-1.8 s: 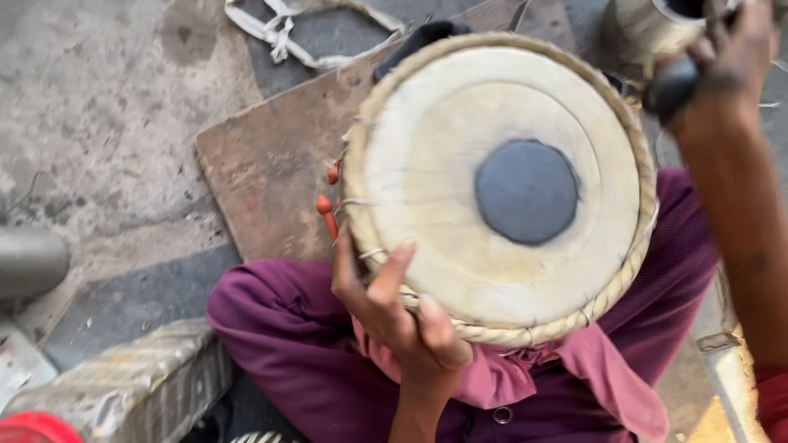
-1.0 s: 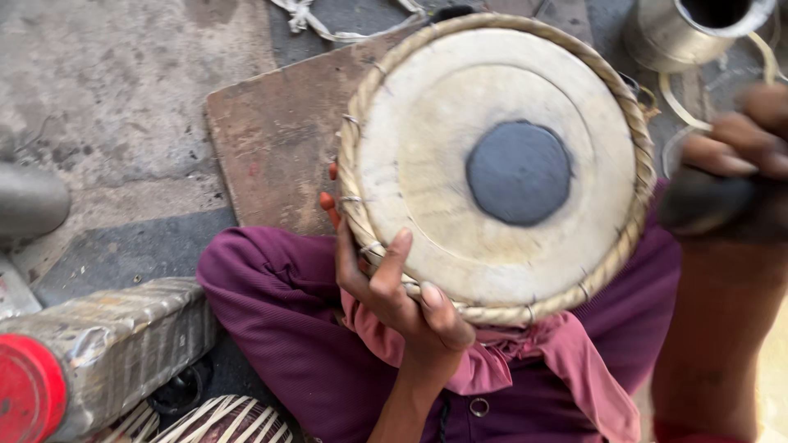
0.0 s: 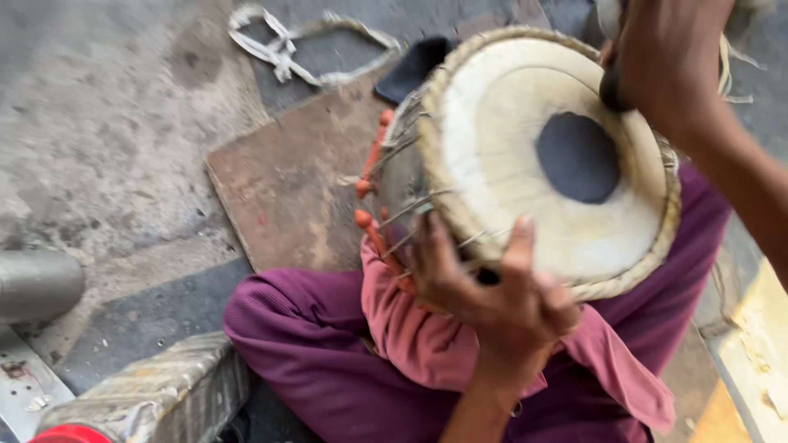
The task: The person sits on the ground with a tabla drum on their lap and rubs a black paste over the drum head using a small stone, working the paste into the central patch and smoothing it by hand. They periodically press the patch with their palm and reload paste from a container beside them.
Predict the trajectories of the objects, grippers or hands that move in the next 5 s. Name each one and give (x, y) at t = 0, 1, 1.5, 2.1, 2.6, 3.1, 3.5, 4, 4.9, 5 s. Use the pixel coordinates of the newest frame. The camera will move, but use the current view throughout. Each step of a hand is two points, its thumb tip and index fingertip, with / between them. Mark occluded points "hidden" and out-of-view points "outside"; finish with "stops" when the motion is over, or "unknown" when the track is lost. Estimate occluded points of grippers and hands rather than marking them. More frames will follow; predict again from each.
tabla drum with black central patch: (539, 167) (540, 139) (543, 129) (549, 129) (549, 133) (493, 192) (483, 193) (487, 196) stops
smooth black polishing stone: (618, 86) (587, 153) (588, 147) (624, 75) (620, 90) hidden hidden hidden (537, 236) (511, 236)
left hand: (554, 262)/(527, 204) (510, 189)/(503, 152) (502, 185)/(492, 147) (508, 165)/(499, 133) (511, 196)/(497, 167) (448, 299)/(426, 263) (441, 319)/(421, 281) (445, 324)/(422, 281) (573, 247)/(494, 166) (553, 247)/(499, 166)
right hand: (609, 21)/(610, 24) (612, 40)/(636, 25) (621, 43)/(618, 58) (633, 47)/(646, 33) (628, 16)/(639, 29) (642, 81)/(620, 89) (621, 100)/(598, 104) (652, 106)/(617, 112) (703, 136)/(618, 139) (745, 143)/(677, 122)

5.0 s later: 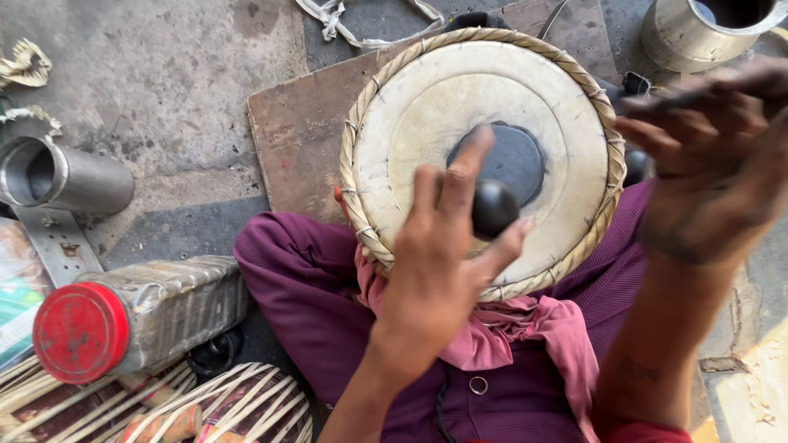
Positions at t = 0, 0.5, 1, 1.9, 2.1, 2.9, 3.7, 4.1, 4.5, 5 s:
tabla drum with black central patch: (481, 165) (481, 165) (448, 141) (395, 163) (378, 164) (388, 145) (412, 164) (412, 141) (414, 158) (385, 150)
smooth black polishing stone: (492, 209) (507, 234) (447, 157) hidden hidden hidden hidden hidden hidden hidden
left hand: (536, 230)/(491, 132) (481, 166)/(524, 205) (464, 140)/(454, 121) (453, 129)/(458, 121) unknown
right hand: (783, 157)/(712, 125) (671, 207)/(649, 214) (580, 153)/(569, 97) (515, 155)/(509, 107) (494, 162)/(489, 116) (521, 155)/(520, 113) (578, 182)/(575, 162) (603, 182)/(592, 168) (579, 176)/(578, 156) (553, 152)/(551, 134)

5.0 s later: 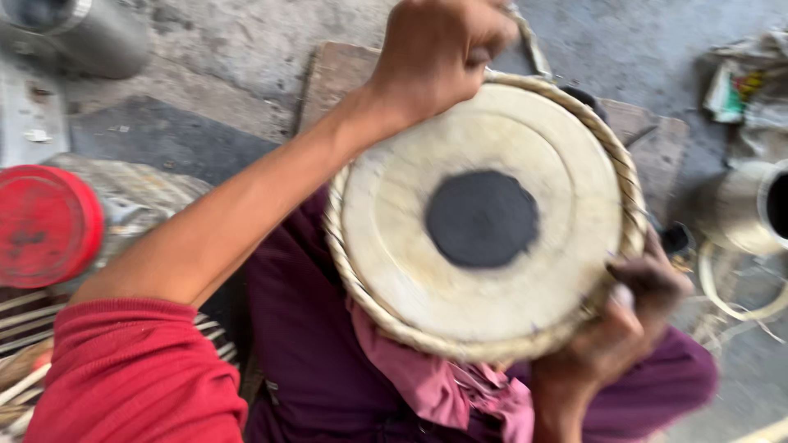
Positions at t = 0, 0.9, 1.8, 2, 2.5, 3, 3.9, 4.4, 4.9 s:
tabla drum with black central patch: (486, 217) (485, 196) (488, 238) (485, 211) (505, 195) (535, 199) (541, 212) (533, 223) (569, 250)
right hand: (618, 285)/(617, 261) (614, 281)/(636, 279) (645, 275)/(636, 248) (647, 263)/(630, 247) (619, 271)/(618, 261) (659, 267)/(659, 254) (735, 218)/(664, 204) (735, 245)/(677, 221) (778, 304)/(722, 261)

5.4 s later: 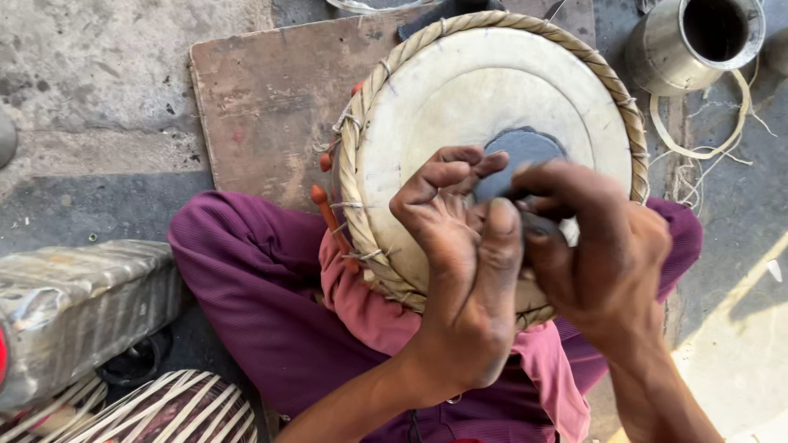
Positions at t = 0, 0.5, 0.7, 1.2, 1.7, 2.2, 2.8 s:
smooth black polishing stone: (537, 236) (583, 254) (569, 266) (578, 257) (588, 240) (594, 254) (600, 240)
left hand: (487, 214)/(446, 173) (552, 317)/(544, 273) (548, 284)/(533, 240) (529, 269)/(507, 189) (521, 302)/(530, 224) (419, 152)/(409, 72) (442, 160)/(420, 77)
right hand: (534, 212)/(551, 178) (666, 183)/(627, 188) (618, 205)/(600, 196) (708, 156)/(628, 134) (784, 194)/(644, 153) (749, 221)/(637, 177) (781, 162)/(656, 137)

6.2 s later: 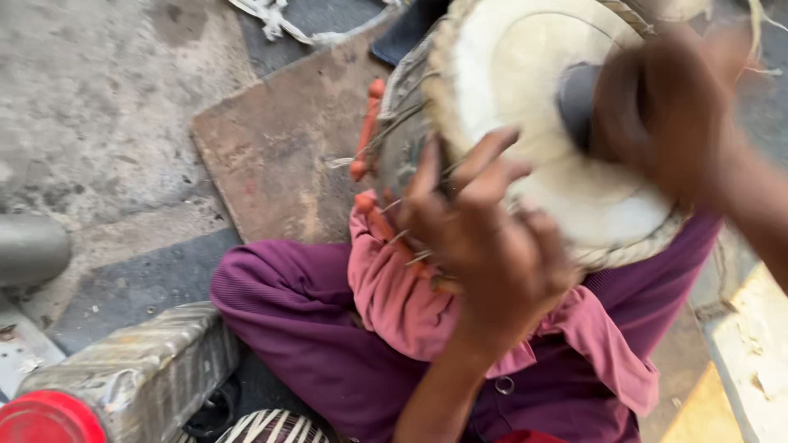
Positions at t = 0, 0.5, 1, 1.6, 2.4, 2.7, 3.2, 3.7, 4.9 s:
tabla drum with black central patch: (554, 129) (551, 105) (575, 104) (542, 99) (495, 169) (500, 167) (500, 170) (500, 170) (501, 179)
smooth black polishing stone: (591, 123) (607, 113) (624, 103) (655, 67) (697, 19) hidden hidden hidden (609, 311)
left hand: (532, 199)/(519, 170) (538, 192)/(504, 171) (539, 179)/(490, 173) (481, 198)/(441, 189) (408, 264)/(378, 256) (423, 278)/(395, 251) (554, 297)/(533, 223) (576, 354)/(497, 235) (436, 108)/(371, 66)
right hand: (629, 52)/(628, 26) (609, 114)/(606, 92) (664, 22)/outside (580, 163)/(578, 136) (706, 26)/(688, 21) (724, 71)/(689, 65) (664, 77)/(629, 103) (657, 72)/(621, 78) (622, 263)/(614, 258)

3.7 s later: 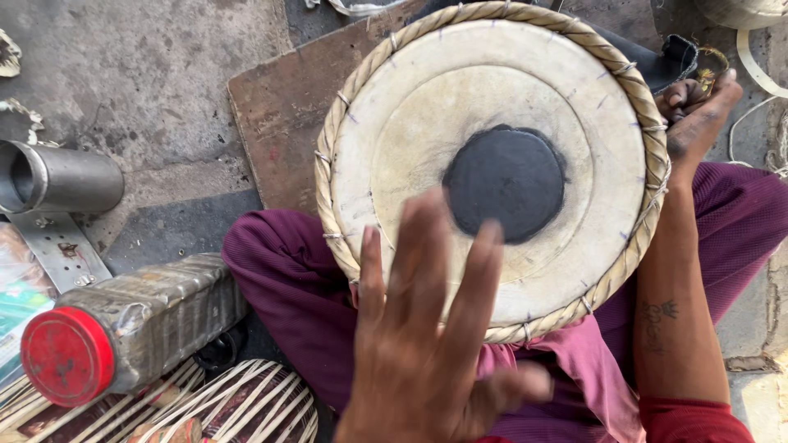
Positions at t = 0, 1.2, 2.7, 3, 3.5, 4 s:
tabla drum with black central patch: (491, 172) (498, 181) (499, 231) (490, 194) (485, 169) (485, 169)
smooth black polishing stone: hidden (611, 333) hidden hidden (713, 245) (679, 268)
left hand: (524, 371)/(480, 238) (442, 99)/(387, 48) (469, 185)/(369, 83) (469, 150)/(377, 53) (496, 148)/(463, 40) (608, 334)/(591, 240)
right hand: (746, 76)/(700, 79) (634, 287)/(632, 280) (602, 309)/(612, 283) (578, 307)/(590, 279) (751, 256)/(733, 210) (741, 319)/(770, 233)

